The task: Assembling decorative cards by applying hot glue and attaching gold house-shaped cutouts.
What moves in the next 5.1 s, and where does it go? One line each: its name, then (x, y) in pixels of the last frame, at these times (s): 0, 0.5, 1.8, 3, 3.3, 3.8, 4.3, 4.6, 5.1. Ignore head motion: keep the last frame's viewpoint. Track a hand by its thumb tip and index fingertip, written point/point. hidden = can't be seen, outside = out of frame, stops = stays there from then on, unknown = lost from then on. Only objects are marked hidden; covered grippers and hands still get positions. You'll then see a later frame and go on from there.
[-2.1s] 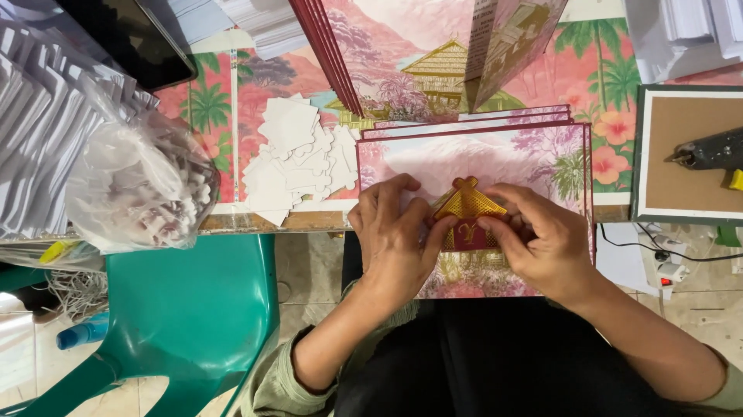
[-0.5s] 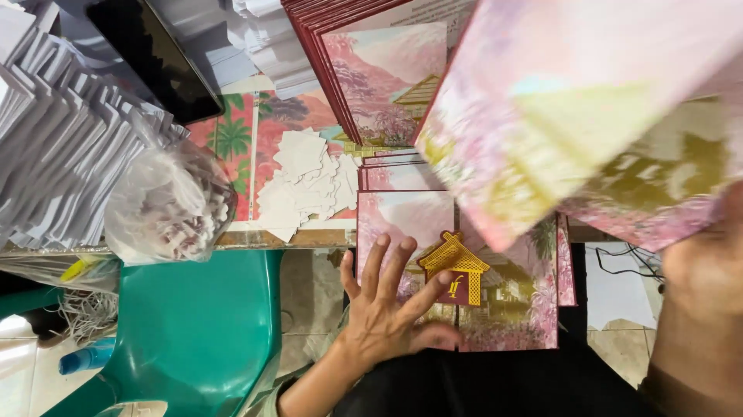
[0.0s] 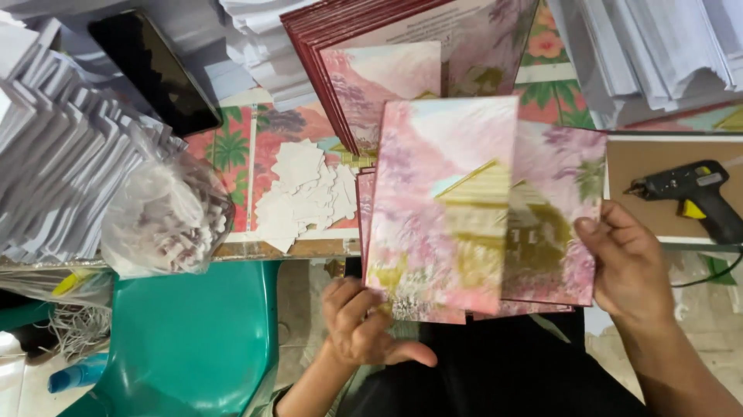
black hot glue gun: (690, 189) (685, 186) (492, 194) (682, 186) stops
pink gatefold card: (485, 208) (458, 240) (462, 232) stops
pink gatefold card: (418, 67) (418, 67) (418, 67) (418, 67) (418, 67) (418, 67) (418, 67) (418, 67) (474, 76)
gold house-shaped cutout: hidden hidden hidden hidden (492, 227) (463, 235) stops
left hand: (438, 363)/(387, 310) (455, 322)/(445, 282) (456, 308)/(455, 288) (375, 216)/(399, 181) (422, 227)/(421, 203) (438, 235)/(427, 238) (440, 238)/(419, 250) (439, 236)/(419, 248) (441, 234)/(427, 229)
right hand: (584, 223)/(583, 209) (666, 207)/(716, 201) (529, 187)/(531, 184) (541, 234)/(566, 194) (511, 234)/(510, 209) (481, 243)/(480, 215) (474, 233)/(469, 216) (490, 129)/(518, 102) (581, 40)/(603, 48)

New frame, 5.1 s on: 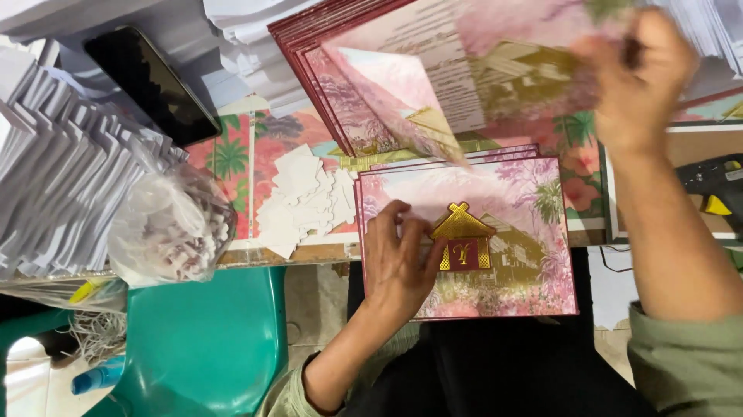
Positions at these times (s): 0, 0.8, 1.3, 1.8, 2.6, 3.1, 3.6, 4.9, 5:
black hot glue gun: (716, 181) (580, 210) (499, 227) (483, 213) hidden hidden (687, 190) stops
pink gatefold card: (470, 75) (461, 247) (465, 241) stops
gold house-shaped cutout: hidden hidden hidden hidden (295, 171) (293, 170) (296, 176) (464, 243) (463, 242)
left hand: (443, 237)/(428, 232) (451, 306)/(470, 291) (480, 316)/(477, 296) (476, 314)/(472, 297) (306, 202)/(287, 177) (286, 203)/(287, 187) (261, 185)/(283, 175) (443, 235)/(422, 249) (444, 236)/(422, 250)

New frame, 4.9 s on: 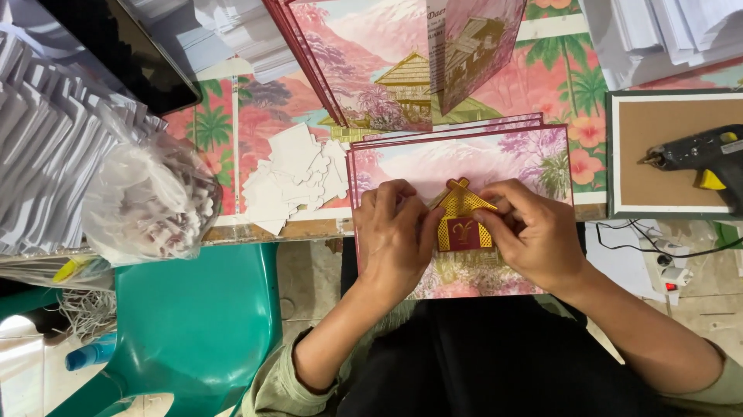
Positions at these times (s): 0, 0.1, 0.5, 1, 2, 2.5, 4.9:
black hot glue gun: (706, 155) (706, 155) (706, 155) (706, 155) (708, 153) (493, 205) (689, 149)
pink gatefold card: (409, 63) (409, 63) (409, 63) (464, 33) (464, 222) stops
left hand: (442, 210)/(419, 225) (442, 211)/(418, 225) (440, 209)/(417, 221) (493, 287)/(482, 209) (392, 251)/(367, 220) (453, 307)/(452, 282) (265, 154)/(269, 156)
right hand: (481, 211)/(480, 195) (479, 209)/(477, 196) (485, 62)/(536, 18) outside (691, 184)/outside (520, 205)/(534, 188) (683, 167)/(693, 218)

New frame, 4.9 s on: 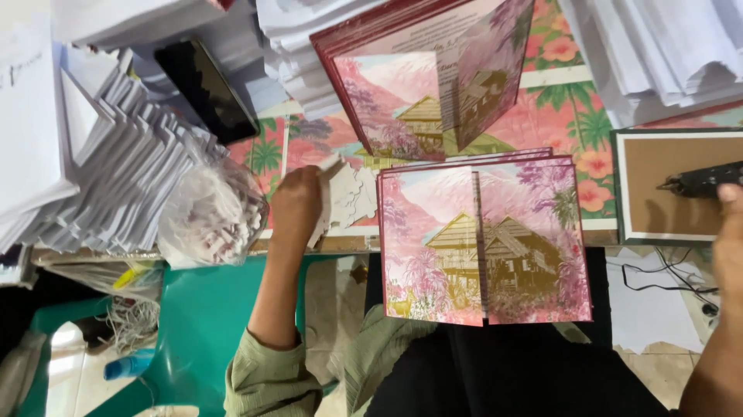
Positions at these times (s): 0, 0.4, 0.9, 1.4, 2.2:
gold house-shaped cutout: (331, 169) (475, 244) (500, 234) (479, 247) (476, 239)
left hand: (312, 176)/(315, 179) (457, 236)/(452, 227) (447, 230)/(451, 226) (453, 241)/(444, 245) (472, 247)/(460, 227)
right hand: (703, 199)/(720, 249) (506, 245)/(505, 220) (524, 239)/(524, 216) (503, 263)/(498, 238) (497, 241)/(488, 228)

